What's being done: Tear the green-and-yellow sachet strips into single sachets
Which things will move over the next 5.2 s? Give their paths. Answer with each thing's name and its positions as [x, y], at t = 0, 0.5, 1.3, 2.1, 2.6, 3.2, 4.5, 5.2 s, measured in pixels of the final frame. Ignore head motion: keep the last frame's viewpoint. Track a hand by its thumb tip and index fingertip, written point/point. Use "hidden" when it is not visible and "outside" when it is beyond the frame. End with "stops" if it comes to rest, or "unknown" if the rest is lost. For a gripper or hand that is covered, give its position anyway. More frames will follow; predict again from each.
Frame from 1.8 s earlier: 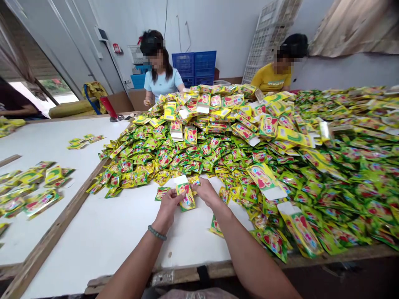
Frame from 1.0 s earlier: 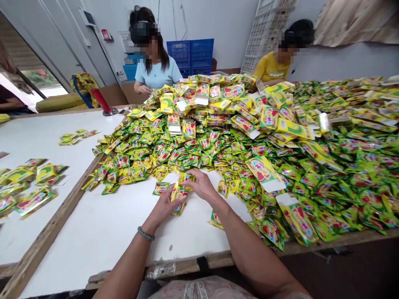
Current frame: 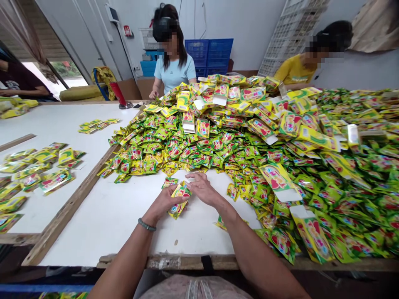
yellow printed carton: [180, 200] [179, 206] hidden [39, 195] stops
green-and-yellow sachet: [170, 184] [170, 184] [170, 184] hidden hidden [208, 214] hidden hidden
small yellow sachets: hidden hidden [187, 164] [188, 185] [198, 185] [226, 167] [202, 181] hidden
right hand: [187, 185]/[184, 190] [180, 195]/[177, 196] [192, 168]/[186, 166] [194, 185]/[195, 184] [198, 183]/[198, 183] [225, 165]/[225, 163] [202, 183]/[198, 179] [196, 186]/[194, 182]

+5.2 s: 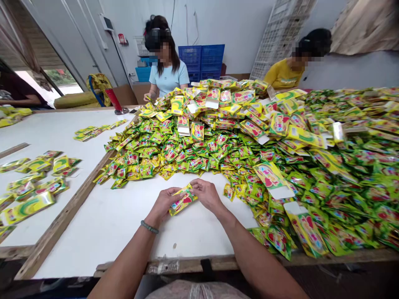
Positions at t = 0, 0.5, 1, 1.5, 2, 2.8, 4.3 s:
yellow printed carton: [182, 200] [172, 204] [65, 189] stops
left hand: [186, 194]/[185, 192] [171, 191]/[172, 190] [102, 180]/[92, 176] [179, 191]/[176, 177] [166, 180]/[166, 182] [179, 191]/[178, 192] [184, 199]/[184, 191]
right hand: [192, 189]/[191, 185] [174, 192]/[173, 176] [178, 169]/[174, 167] [183, 192]/[183, 189] [196, 180]/[196, 180] [184, 188]/[185, 185] [183, 194]/[183, 193]

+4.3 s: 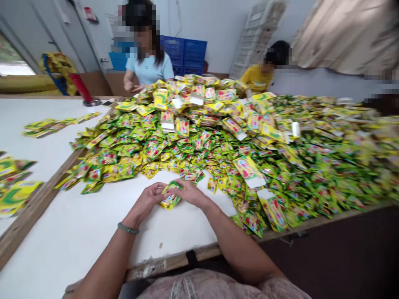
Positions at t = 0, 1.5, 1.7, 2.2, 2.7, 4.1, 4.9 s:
yellow printed carton: [249, 171] [167, 191] [160, 188] [168, 194] [164, 197] [158, 202] [47, 202]
bunch of green-and-yellow sachets: [171, 196] [194, 174] [186, 178] [184, 178] [181, 178] hidden hidden
left hand: [170, 196]/[169, 188] [165, 190]/[164, 184] [156, 185]/[157, 182] [169, 193]/[167, 186] [168, 193]/[168, 186] [160, 195]/[164, 188] [106, 181]/[102, 175]
right hand: [168, 191]/[169, 189] [190, 172]/[191, 169] [182, 175]/[183, 174] [183, 178]/[181, 175] [178, 177]/[179, 178] [161, 194]/[162, 194] [192, 180]/[193, 172]

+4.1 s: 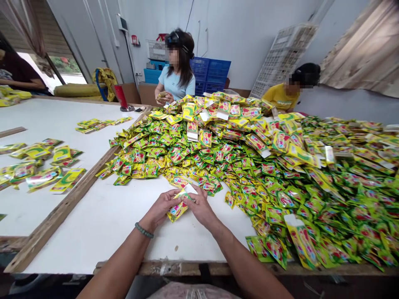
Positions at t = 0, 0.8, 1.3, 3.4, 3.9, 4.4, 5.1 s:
yellow printed carton: [180, 204] [43, 202] stops
yellow printed carton: [192, 130] [192, 130] [192, 130] [192, 130] [192, 130] [193, 128] [184, 185]
yellow printed carton: hidden hidden hidden hidden [195, 136] [197, 134] [166, 189]
bunch of green-and-yellow sachets: hidden hidden hidden [194, 195] [195, 192] [198, 190] [190, 202]
left hand: [184, 198]/[186, 192] [140, 176]/[136, 171] [185, 200]/[178, 197] [57, 177]/[55, 170] [170, 132]/[165, 134] [196, 135]/[190, 133] [178, 174]/[178, 174]
right hand: [183, 197]/[182, 198] [210, 189]/[212, 182] [206, 188]/[206, 184] [195, 190]/[195, 193] [197, 188]/[197, 194] [200, 186]/[199, 192] [189, 199]/[186, 193]

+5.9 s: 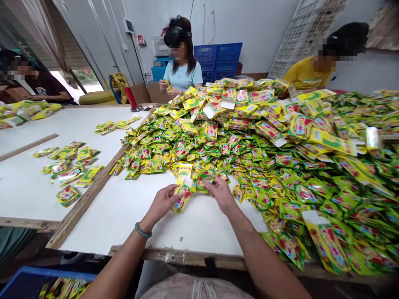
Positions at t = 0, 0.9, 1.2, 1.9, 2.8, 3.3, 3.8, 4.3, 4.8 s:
yellow printed carton: [181, 198] [189, 199] [183, 205] [87, 187] [87, 187] [87, 187] hidden hidden hidden
yellow printed carton: [184, 172] [184, 172] [184, 172] [184, 172] [184, 172] [184, 172] [185, 180] [199, 197] [193, 196]
right hand: [201, 183]/[199, 179] [198, 185]/[197, 182] [190, 195]/[188, 181] [233, 189]/[233, 184] [215, 178]/[216, 181] [202, 183]/[203, 183] [209, 178]/[211, 176] [208, 184]/[207, 178] [202, 184]/[200, 183]

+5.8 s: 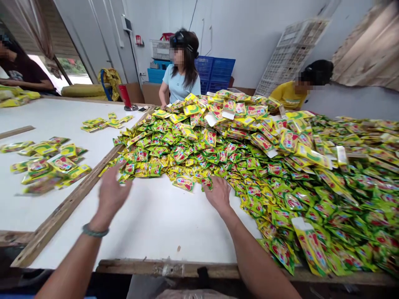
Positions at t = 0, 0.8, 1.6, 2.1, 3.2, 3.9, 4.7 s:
yellow printed carton: [184, 184] [182, 196] [179, 192] [182, 198] [179, 200] [181, 205] [176, 206]
green-and-yellow sachet: [208, 184] [203, 183] [200, 183] [192, 187] hidden hidden hidden
small yellow sachet: hidden [179, 216] [179, 216] [179, 216] [200, 183] hidden hidden
left hand: [129, 179]/[122, 164] [185, 194]/[183, 190] [184, 193]/[182, 185] [184, 194]/[184, 186] [183, 197]/[182, 187] [185, 201]/[187, 192] [179, 205]/[186, 195]
right hand: [205, 184]/[207, 178] [204, 180]/[203, 177] [200, 182]/[203, 181] [193, 188]/[194, 186] [198, 183]/[198, 179] [195, 190]/[187, 191] [189, 198]/[189, 185]

